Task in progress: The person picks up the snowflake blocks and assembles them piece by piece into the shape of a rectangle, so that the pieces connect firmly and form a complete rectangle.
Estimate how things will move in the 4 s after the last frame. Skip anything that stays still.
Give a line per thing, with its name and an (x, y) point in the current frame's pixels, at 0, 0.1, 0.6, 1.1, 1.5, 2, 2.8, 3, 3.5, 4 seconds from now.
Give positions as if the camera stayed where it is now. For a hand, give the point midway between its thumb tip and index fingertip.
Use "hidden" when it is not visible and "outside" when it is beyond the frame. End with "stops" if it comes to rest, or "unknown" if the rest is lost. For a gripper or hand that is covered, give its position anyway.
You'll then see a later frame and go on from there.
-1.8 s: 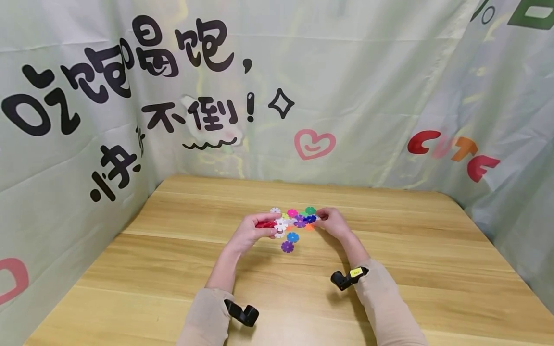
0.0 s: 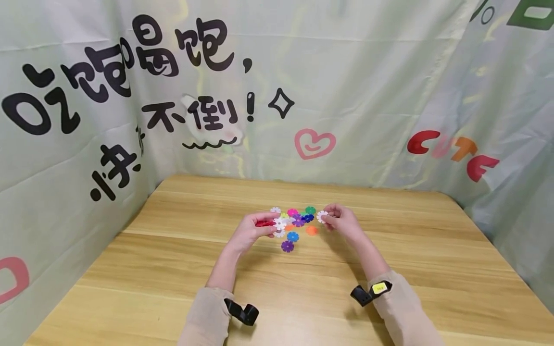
snowflake block chain: (280, 224) (280, 224) (280, 224) (280, 225) (282, 232) (282, 235) (286, 241) stops
dark blue snowflake block: (308, 218) (308, 218) (308, 218) (307, 219) (306, 223) (305, 225) (303, 230) (302, 229) (304, 230) (305, 233)
white snowflake block: (322, 216) (322, 216) (319, 217) (319, 220) (318, 222) (316, 223) (313, 227) stops
left hand: (282, 223) (281, 223) (281, 223) (282, 224) (286, 232) (291, 236) (296, 236) (296, 237) (297, 238) (297, 241)
right hand: (328, 216) (328, 215) (325, 216) (324, 218) (322, 220) (320, 222) (316, 224) stops

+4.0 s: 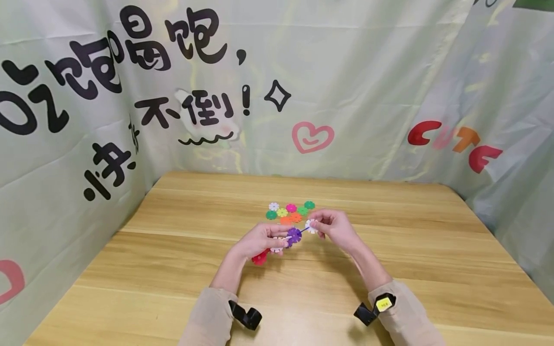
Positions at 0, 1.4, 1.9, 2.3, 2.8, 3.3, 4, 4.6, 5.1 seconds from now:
snowflake block chain: (285, 241) (278, 247) (274, 242) (273, 238) (273, 238) (275, 236) (277, 239) stops
dark blue snowflake block: (304, 230) (290, 229) hidden hidden hidden hidden (281, 222) hidden hidden
white snowflake block: (312, 227) (296, 225) (288, 216) (284, 211) (282, 210) (281, 210) (281, 211) (286, 214) (287, 215)
orange snowflake block: (310, 227) (310, 227) (310, 227) (310, 227) (310, 226) (313, 228) (308, 218) (301, 215) (299, 217)
left hand: (296, 238) (301, 232) (291, 222) (286, 218) (286, 217) (285, 216) (288, 220) (292, 222) (293, 223)
right hand: (314, 223) (300, 220) (310, 213) (319, 220) (316, 226) (318, 229) (312, 217) (306, 213) (303, 214)

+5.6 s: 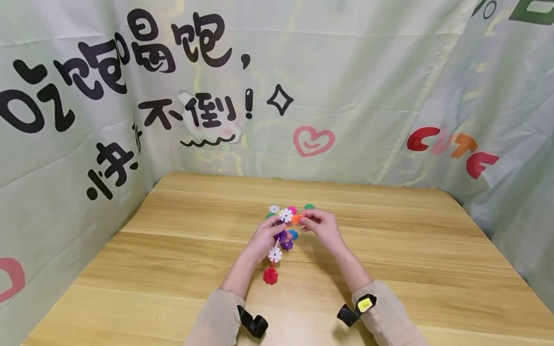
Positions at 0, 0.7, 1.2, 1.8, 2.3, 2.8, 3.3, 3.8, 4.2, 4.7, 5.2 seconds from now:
orange snowflake block: (298, 218) (293, 218) (293, 217) (292, 218) (294, 218) (291, 220) (290, 221) stops
left hand: (292, 224) (288, 214) (289, 215) (290, 216) (292, 216) (288, 212) (288, 214) (287, 215) (283, 215) stops
right hand: (304, 218) (300, 219) (300, 219) (300, 220) (301, 220) (298, 220) (297, 221) (301, 219) (304, 226) (297, 233) (297, 238)

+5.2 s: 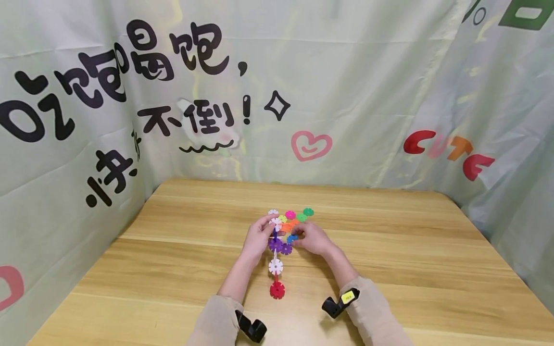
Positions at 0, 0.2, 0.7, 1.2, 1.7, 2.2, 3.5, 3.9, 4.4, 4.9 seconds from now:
white snowflake block: (275, 224) (275, 224) (275, 224) (275, 224) (276, 225) (277, 225) (275, 227) (274, 228) (273, 228) (262, 223)
light blue snowflake block: (292, 239) (294, 238) (301, 237) (304, 230) (300, 224) (298, 225) (294, 228) (293, 227) (292, 227) (282, 222)
right hand: (296, 241) (298, 241) (305, 238) (308, 230) (304, 224) (303, 225) (298, 227) (297, 228) (297, 224) (306, 225)

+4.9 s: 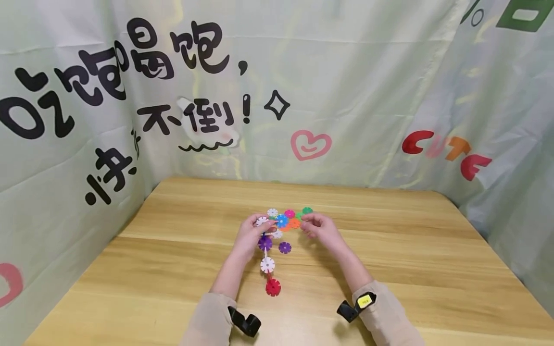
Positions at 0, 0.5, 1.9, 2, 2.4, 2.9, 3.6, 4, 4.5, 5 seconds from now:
snowflake block chain: (265, 245) (252, 243) (256, 245) (258, 246) (260, 247) (262, 248) stops
white snowflake block: (261, 222) (248, 221) (253, 223) (254, 224) (257, 225) (260, 225) stops
light blue snowflake block: (281, 221) (268, 219) (272, 222) (273, 223) (277, 224) (280, 225) stops
purple snowflake block: (285, 247) (284, 247) (299, 232) (299, 230) (296, 225) (293, 224) stops
left hand: (276, 221) (262, 220) (267, 223) (269, 223) (272, 224) (275, 225) stops
right hand: (306, 224) (292, 242) (305, 233) (305, 231) (303, 225) stops

